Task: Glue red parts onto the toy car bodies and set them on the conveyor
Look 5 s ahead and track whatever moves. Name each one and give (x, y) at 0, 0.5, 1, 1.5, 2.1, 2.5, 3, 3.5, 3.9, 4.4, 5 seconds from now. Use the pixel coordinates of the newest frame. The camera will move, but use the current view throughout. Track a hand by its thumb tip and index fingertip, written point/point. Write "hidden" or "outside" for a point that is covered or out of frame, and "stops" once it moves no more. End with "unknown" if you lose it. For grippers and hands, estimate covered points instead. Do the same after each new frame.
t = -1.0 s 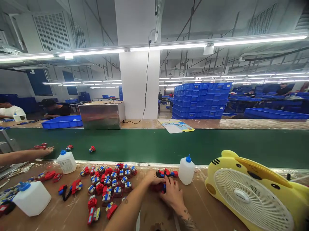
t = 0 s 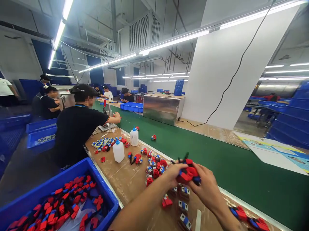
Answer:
bunch of red, blue and black parts: (189, 173) (124, 173) (132, 170) (130, 171) (126, 169) (125, 169) (125, 169) hidden hidden hidden hidden
small bunch of red, blue and black parts: (249, 218) (249, 218) (245, 216) (239, 217) (165, 173) (128, 166) hidden hidden hidden hidden hidden
small bunch of toy car bodies: hidden hidden hidden hidden hidden hidden hidden (168, 202) (168, 202) (175, 203) (186, 204)
left hand: (186, 164)/(188, 165) (124, 167)/(124, 167) (135, 172)/(131, 165) (142, 190)/(142, 176) (128, 168)/(131, 168) (122, 167)/(124, 162) (127, 172)/(126, 164) (158, 220)/(156, 185) (168, 220)/(166, 191) (170, 220)/(170, 187) (179, 214)/(175, 193)
right hand: (191, 176)/(191, 163) (125, 180)/(125, 166) (232, 212)/(244, 204) (226, 214)/(231, 212) (161, 177)/(161, 167) (126, 175)/(124, 163) (139, 161)/(141, 153) (149, 165)/(149, 159) (166, 182)/(166, 168) (179, 219)/(174, 187) (186, 213)/(178, 190)

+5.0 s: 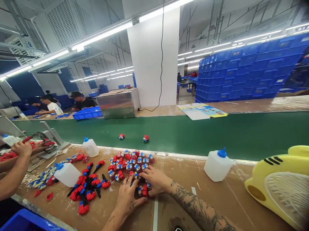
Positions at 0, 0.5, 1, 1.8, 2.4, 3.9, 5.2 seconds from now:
small bunch of toy car bodies: (143, 187) (179, 179) (178, 175) (164, 166) (164, 166) hidden hidden
bunch of toy car bodies: (130, 164) (130, 164) (130, 164) (138, 168) (152, 172) (144, 164) hidden
toy car body: (122, 137) (122, 137) (122, 137) (122, 137) (122, 137) (149, 139) hidden
left hand: (143, 198)/(139, 181) (182, 193)/(176, 173) (187, 188)/(179, 164) (138, 179)/(132, 166) (145, 177)/(140, 166) (134, 161)/(135, 157) (93, 188)/(85, 183)
right hand: (149, 192)/(140, 177) (190, 187)/(176, 167) (182, 171)/(171, 159) (143, 175)/(140, 157) (156, 160)/(155, 150) (146, 141)/(144, 138) (92, 176)/(93, 168)

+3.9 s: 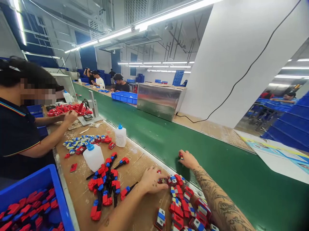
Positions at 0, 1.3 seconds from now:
pile of red, blue and black parts: (106, 183) (113, 185)
left hand: (169, 187)/(170, 179) (112, 191)/(105, 173)
right hand: (182, 159)/(181, 154) (113, 167)/(116, 157)

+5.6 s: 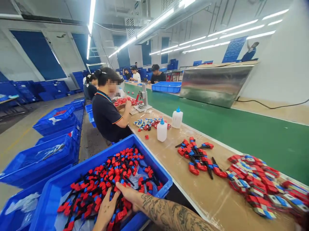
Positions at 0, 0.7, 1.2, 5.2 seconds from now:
handful of red, blue and black parts: (116, 194) (156, 149) (194, 144) hidden
left hand: (116, 191)/(110, 188) (159, 152)/(152, 145) unknown
right hand: (118, 183)/(114, 188) (158, 146)/(155, 146) (196, 136)/(193, 140) unknown

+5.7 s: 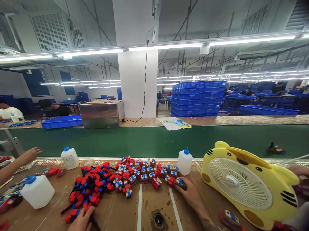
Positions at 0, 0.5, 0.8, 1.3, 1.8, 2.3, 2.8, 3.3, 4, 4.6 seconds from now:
red part with black stick: hidden (122, 195) (130, 205) (128, 205) (159, 207) (163, 206) (161, 209) (163, 192) (156, 179) (144, 146)
toy car body: (181, 183) (175, 191) (173, 200) (174, 203) (177, 207) (179, 205) (179, 203) (176, 203) (161, 191) hidden
right hand: (177, 186)/(178, 181) (181, 195)/(176, 189) (176, 203)/(173, 191) (178, 208)/(173, 198) (178, 214)/(177, 203) (180, 215)/(178, 203) (180, 213)/(177, 202) (178, 216)/(175, 202) (163, 197)/(162, 187) (171, 190)/(170, 182)

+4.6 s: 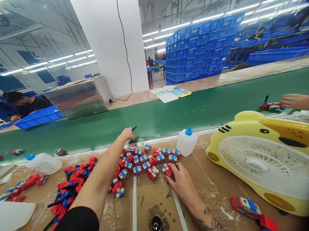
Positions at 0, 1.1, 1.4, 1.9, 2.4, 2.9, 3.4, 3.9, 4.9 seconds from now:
red part with black stick: (131, 132) (139, 137) stops
red part with black stick: hidden (76, 216) (96, 220) (106, 219) (114, 228) outside (149, 208) (149, 181) (141, 134)
toy car body: (167, 170) (173, 184) (177, 190) (181, 201) (179, 203) (181, 202) (171, 212) (155, 197) (143, 137)
left hand: (135, 137)/(132, 133) (79, 215)/(78, 205) (94, 223)/(98, 211) (107, 224)/(108, 218) outside/(118, 221) outside (150, 221)/(150, 203) (158, 200)/(144, 174) (135, 142)/(130, 132)
right hand: (170, 175)/(168, 166) (176, 185)/(171, 172) (177, 193)/(173, 181) (192, 201)/(180, 192) (186, 214)/(174, 190) (185, 215)/(176, 191) (172, 228)/(168, 199) (163, 202)/(156, 181) (180, 186)/(176, 176)

